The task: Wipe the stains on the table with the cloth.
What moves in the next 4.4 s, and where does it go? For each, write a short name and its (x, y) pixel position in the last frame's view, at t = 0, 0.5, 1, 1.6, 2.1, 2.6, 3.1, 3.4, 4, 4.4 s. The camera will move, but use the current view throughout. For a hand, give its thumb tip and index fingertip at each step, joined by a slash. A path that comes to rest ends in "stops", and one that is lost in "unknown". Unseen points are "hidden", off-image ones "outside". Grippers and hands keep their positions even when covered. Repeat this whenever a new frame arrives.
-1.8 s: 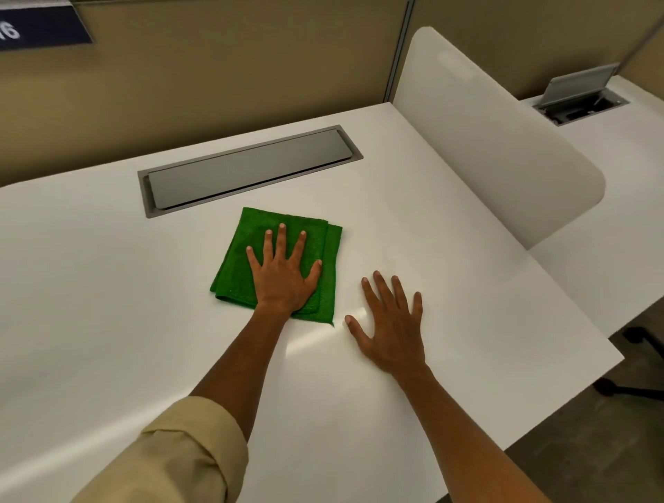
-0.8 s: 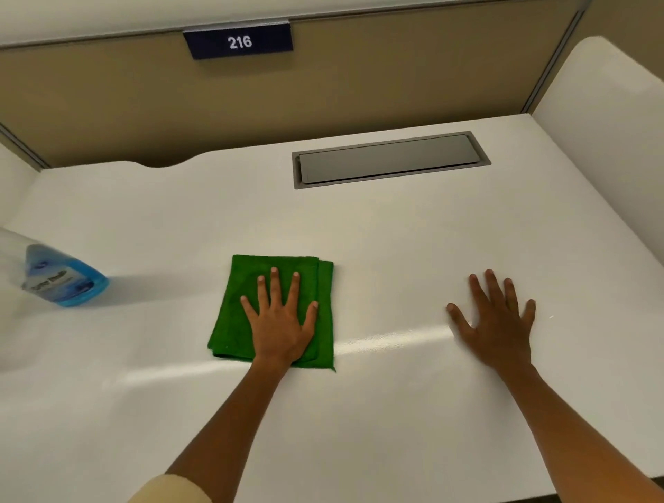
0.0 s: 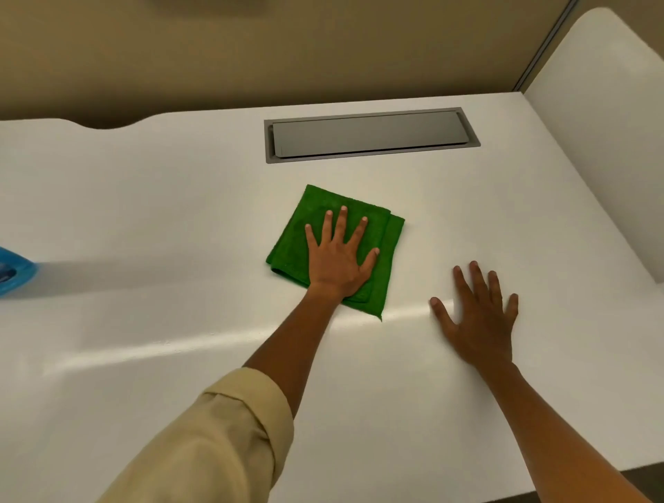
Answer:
green cloth: (337, 249) (217, 249) (123, 344) (192, 418) (327, 383) (383, 319) (401, 253) (393, 234) (262, 235) (185, 272)
left hand: (375, 248)/(361, 218) (257, 241)/(239, 214) (172, 325)/(148, 294) (245, 396)/(215, 359) (376, 377)/(350, 335) (431, 321)/(411, 282) (447, 257)/(430, 224) (435, 238)/(421, 207) (303, 230)/(282, 203) (230, 261)/(205, 235)
right hand: (438, 300)/(459, 270) (439, 301)/(461, 272) (438, 302)/(459, 274) (442, 302)/(458, 274) (445, 301)/(457, 275) (456, 298)/(458, 272) stops

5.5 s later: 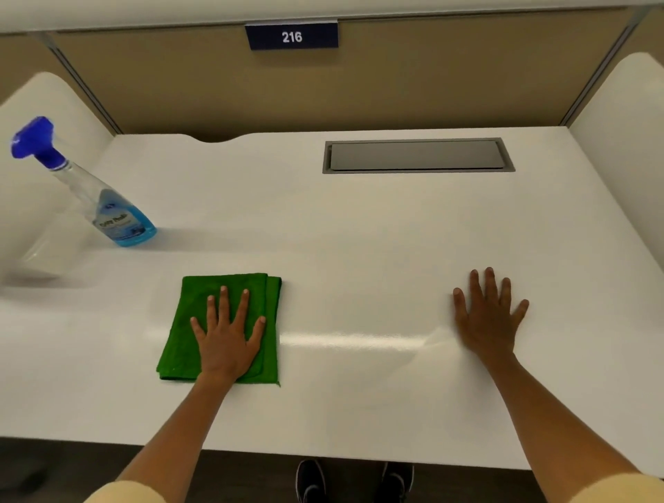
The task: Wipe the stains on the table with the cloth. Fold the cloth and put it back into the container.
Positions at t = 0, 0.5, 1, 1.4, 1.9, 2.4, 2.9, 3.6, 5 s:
green cloth: (222, 329) (334, 334) (396, 340) (403, 341) (407, 340) (381, 240) (389, 257) (303, 237) (212, 178)
left hand: (261, 319)/(241, 291) (369, 337)/(360, 303) (430, 357)/(437, 318) (364, 318)/(350, 292) (352, 323)/(346, 298) (304, 201)/(280, 194) (335, 255)/(299, 216) (263, 222)/(264, 193) (219, 180)/(226, 188)
right hand: (461, 293)/(476, 275) (453, 292)/(467, 268) (435, 302)/(438, 276) (426, 298)/(428, 278) (419, 293)/(422, 292) (422, 207)/(417, 205) (432, 215)/(431, 212) (368, 226)/(376, 186) (220, 114)/(223, 114)

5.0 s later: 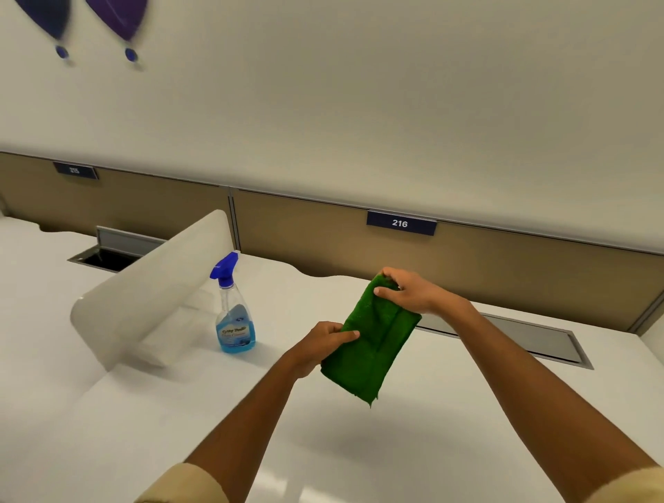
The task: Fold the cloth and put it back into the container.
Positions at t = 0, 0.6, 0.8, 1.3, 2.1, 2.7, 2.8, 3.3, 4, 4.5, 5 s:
green cloth: (371, 338) (290, 347) (252, 345) (149, 328) (144, 308) (145, 327) stops
blue spray bottle: (232, 310) (232, 310) (232, 310) (232, 310) (232, 310) (232, 310) (232, 310) (232, 310) (232, 310) (232, 307) (196, 265)
left hand: (359, 332)/(359, 338) (267, 321)/(287, 331) (259, 326)/(264, 330) (168, 325)/(185, 319) (161, 303)/(156, 292) (157, 315)/(157, 312) (158, 317)/(158, 316) (160, 297)/(160, 284) (163, 326)/(160, 308) (150, 348)/(145, 323) (150, 339)/(148, 321)
right hand: (374, 287)/(374, 286) (274, 337)/(277, 336) (256, 329)/(258, 325) (174, 330)/(192, 326) (165, 308)/(183, 301) (170, 325)/(171, 323) (168, 324)/(171, 325) (158, 295)/(171, 286) (213, 294)/(236, 287) (218, 286)/(237, 278) (176, 236)/(197, 233)

